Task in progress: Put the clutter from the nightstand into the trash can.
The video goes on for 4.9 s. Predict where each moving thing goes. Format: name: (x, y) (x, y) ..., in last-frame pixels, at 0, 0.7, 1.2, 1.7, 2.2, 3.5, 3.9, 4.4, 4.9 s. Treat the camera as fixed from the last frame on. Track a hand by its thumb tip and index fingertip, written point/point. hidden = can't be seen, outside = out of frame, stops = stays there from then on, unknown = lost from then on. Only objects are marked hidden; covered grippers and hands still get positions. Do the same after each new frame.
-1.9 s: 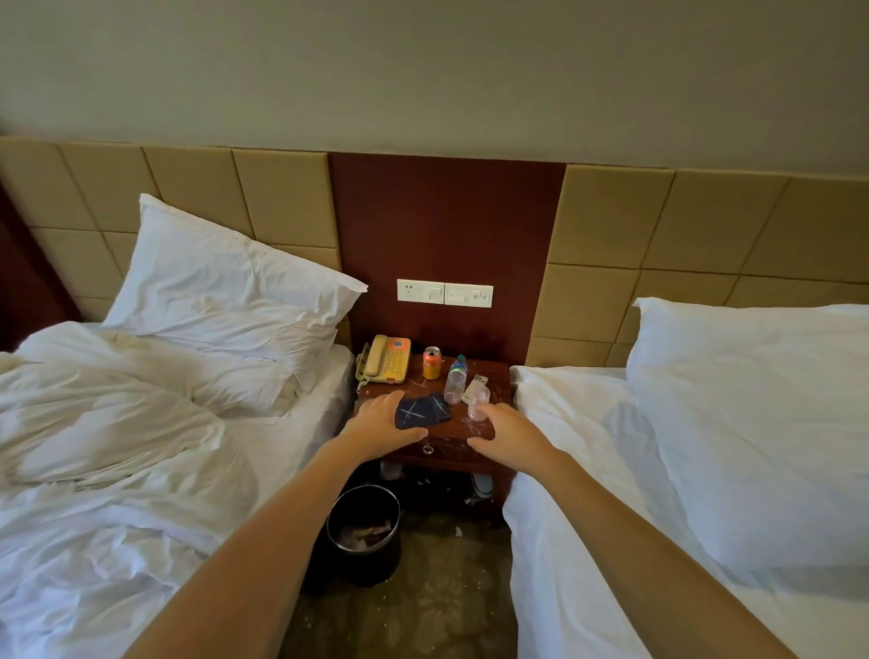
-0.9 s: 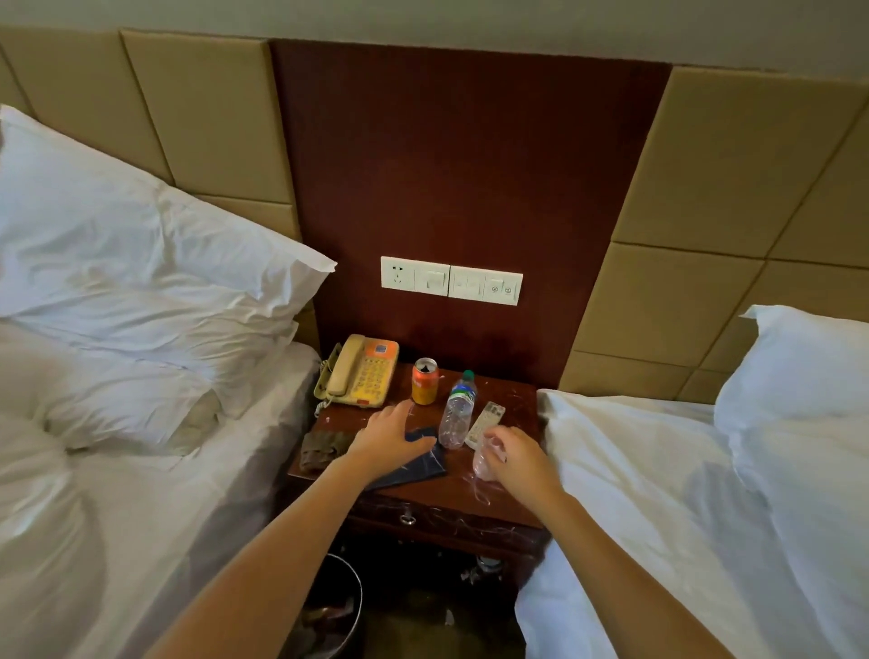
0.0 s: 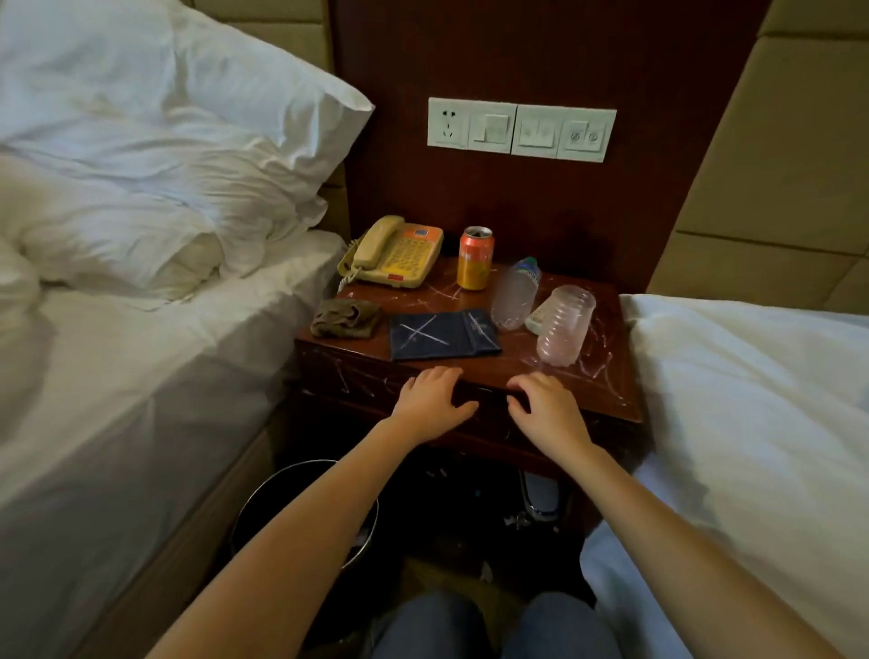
clear plastic cup: (565, 326) (568, 326) (559, 323) (522, 307) (381, 353) hidden hidden hidden (327, 542)
plastic water bottle with green cap: (515, 294) (515, 294) (515, 294) (515, 294) (515, 294) (521, 291) (521, 286) (536, 264) (352, 367)
left hand: (478, 401)/(459, 367) (548, 345)/(526, 326) (561, 332)/(537, 309) (531, 313)/(505, 292) (399, 353)/(368, 335) (532, 313)/(499, 307) (534, 308)/(500, 298) (516, 278)/(509, 274) (339, 429)/(320, 386)
right hand: (507, 397)/(506, 387) (551, 343)/(605, 312) (554, 349)/(569, 311) (529, 322)/(533, 295) (403, 360)/(398, 341) (557, 346)/(549, 340) (541, 313)/(534, 310) (528, 244)/(541, 268) (330, 406)/(350, 378)

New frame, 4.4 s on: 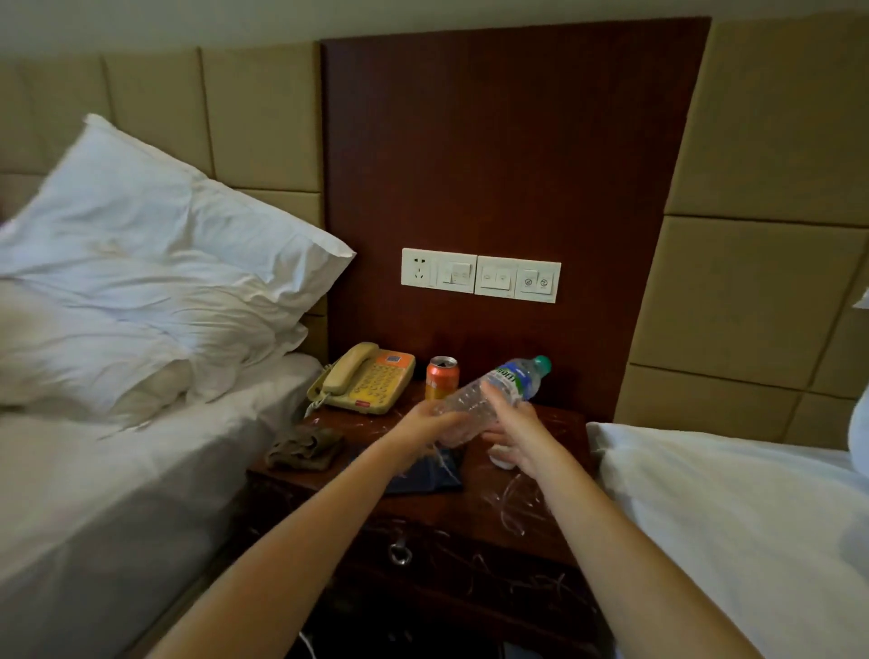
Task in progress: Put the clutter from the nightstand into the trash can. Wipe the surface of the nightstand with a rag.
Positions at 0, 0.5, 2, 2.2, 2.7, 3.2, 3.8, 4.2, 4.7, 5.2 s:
plastic water bottle with green cap: (489, 398) (267, 535) hidden hidden hidden hidden outside outside outside hidden
orange soda can: (441, 382) (441, 382) (441, 382) (440, 384) (439, 383) (423, 365) (234, 578) outside hidden hidden
left hand: (467, 414)/(463, 408) (265, 591)/(255, 533) (430, 397)/(415, 387) (438, 384)/(418, 371) (442, 390)/(434, 381) (430, 373)/(414, 355) (246, 601)/(222, 563) (192, 592)/(163, 582) (274, 500)/(266, 490) (328, 442)/(317, 423)
right hand: (477, 382)/(495, 401) (261, 559)/(290, 523) (449, 399)/(445, 398) (447, 386)/(451, 382) (439, 395)/(441, 381) (436, 368)/(433, 361) (262, 575)/(256, 566) (254, 579)/(251, 588) (321, 495)/(312, 495) (380, 455)/(372, 456)

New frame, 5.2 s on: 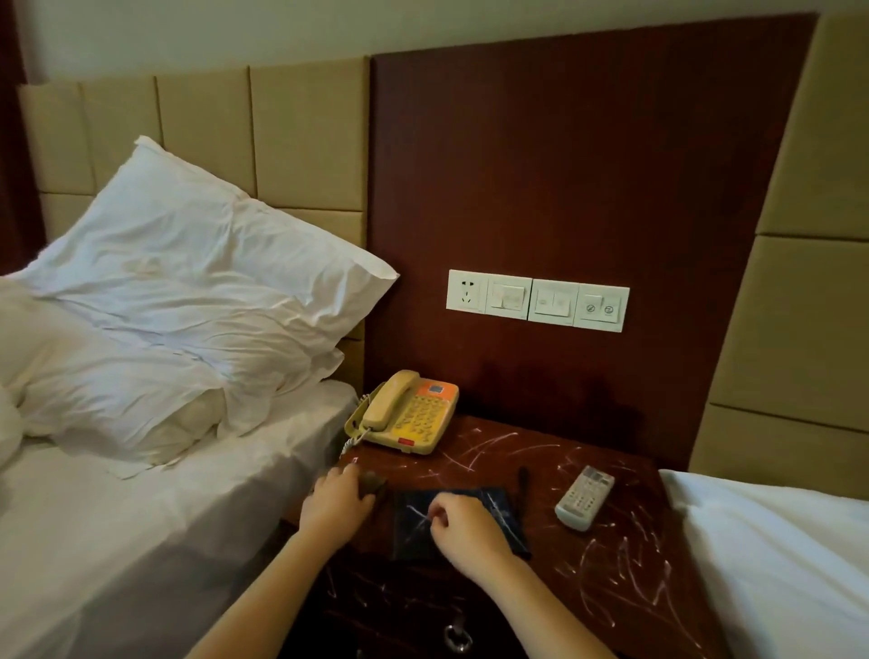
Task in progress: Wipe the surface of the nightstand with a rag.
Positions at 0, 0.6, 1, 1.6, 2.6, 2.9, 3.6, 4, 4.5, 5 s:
brown rag: (361, 486) (418, 486) (543, 578) (537, 625) outside outside (528, 645) outside (514, 636) outside
left hand: (374, 490)/(361, 465) (433, 430)/(435, 428) (522, 460)/(534, 468) (487, 521)/(485, 533) outside/(655, 594) outside/(698, 618) (563, 641)/(554, 554) outside/(711, 619) (540, 626)/(543, 550) outside/(683, 598)
right hand: (435, 510)/(425, 509) (432, 465)/(436, 453) (569, 512)/(555, 510) (585, 577)/(592, 603) (632, 591)/(620, 585) (650, 592)/(637, 584) (652, 592)/(641, 586) (665, 590)/(655, 588) stops

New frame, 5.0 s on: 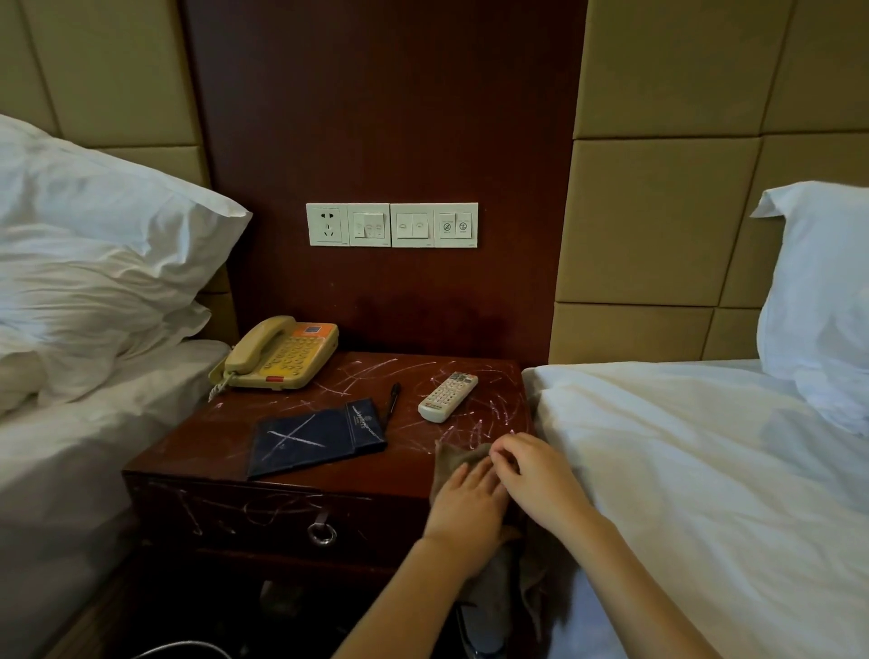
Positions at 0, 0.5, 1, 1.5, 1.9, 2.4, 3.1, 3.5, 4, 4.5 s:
brown rag: (489, 537) (403, 521) (489, 526) (383, 515) (442, 521) (464, 524) (498, 536) (487, 531) (454, 520) (525, 536)
left hand: (517, 508)/(515, 451) (422, 508)/(427, 439) (512, 520)/(516, 449) (411, 509)/(416, 439) (467, 509)/(477, 441) (483, 515)/(485, 444) (518, 517)/(523, 451) (504, 522)/(510, 447) (481, 514)/(496, 448) (550, 494)/(547, 456)
right hand: (492, 448)/(486, 450) (497, 446)/(490, 449) (500, 439)/(493, 442) (488, 447)/(482, 451) (487, 447)/(481, 450) (485, 452)/(479, 454) (502, 442)/(495, 446) (504, 441)/(497, 445) (511, 427)/(502, 431) (514, 432)/(505, 435)

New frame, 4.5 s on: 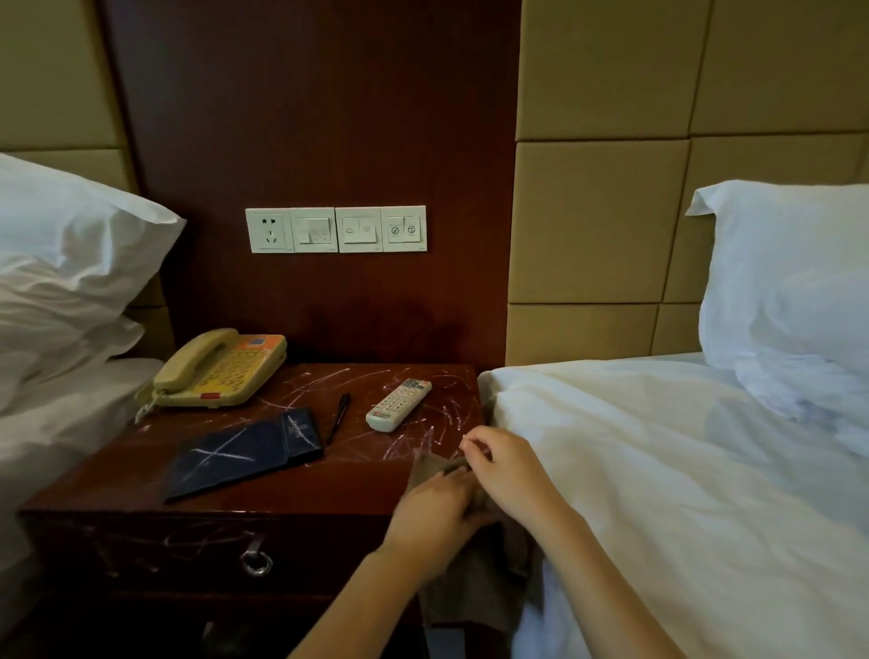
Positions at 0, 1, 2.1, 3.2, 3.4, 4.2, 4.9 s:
brown rag: (475, 546) (476, 551) (311, 527) (122, 531) (133, 531) (232, 539) (269, 539)
left hand: (499, 499)/(497, 459) (491, 505)/(502, 470) (344, 525)/(343, 450) (129, 517)/(162, 458) (143, 522)/(175, 457) (256, 506)/(274, 448) (291, 543)/(289, 456)
right hand: (462, 436)/(454, 441) (466, 436)/(456, 440) (341, 471)/(335, 463) (122, 511)/(134, 460) (143, 503)/(152, 459) (250, 496)/(263, 452) (277, 541)/(293, 456)

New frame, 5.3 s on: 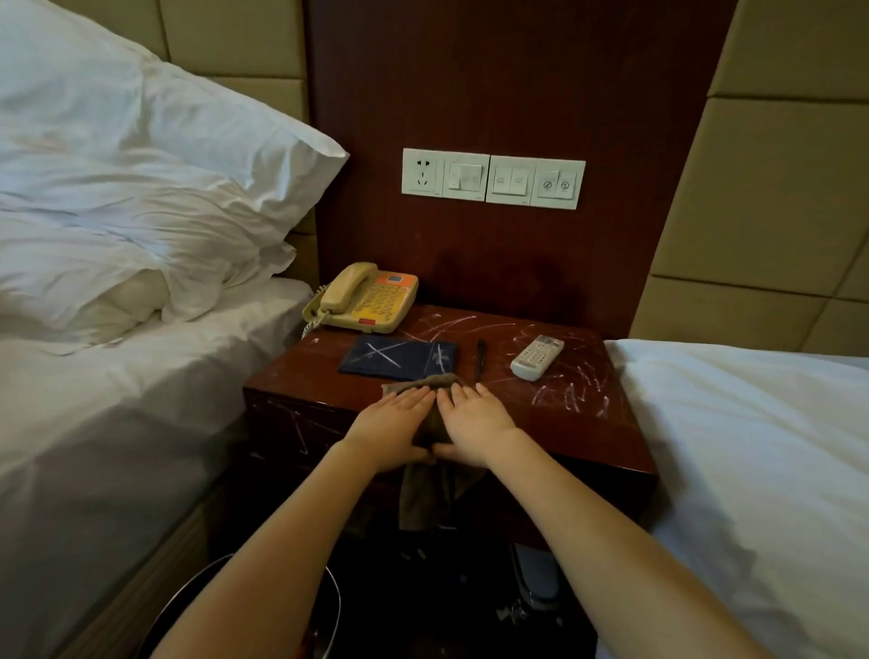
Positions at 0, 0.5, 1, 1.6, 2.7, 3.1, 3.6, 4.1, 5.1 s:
brown rag: (430, 451) (367, 441) (402, 446) (301, 421) (294, 399) (282, 390) (291, 379) (296, 366) (295, 387)
dark blue notepad holder with white X: (398, 359) (347, 348) (345, 348) (345, 348) (347, 348) (378, 319) (382, 293) stops
left hand: (439, 450)/(439, 382) (363, 428)/(381, 367) (401, 436)/(420, 375) (293, 425)/(316, 371) (340, 371)/(309, 344) (352, 363)/(316, 341) (368, 366)/(342, 339) (370, 359)/(343, 335) (375, 336)/(351, 327)
right hand: (427, 444)/(436, 382) (358, 433)/(380, 371) (399, 439)/(418, 377) (310, 436)/(314, 375) (385, 360)/(392, 360) (417, 290)/(419, 297) (427, 277)/(435, 278) (420, 272)/(425, 282) (444, 270)/(450, 284)

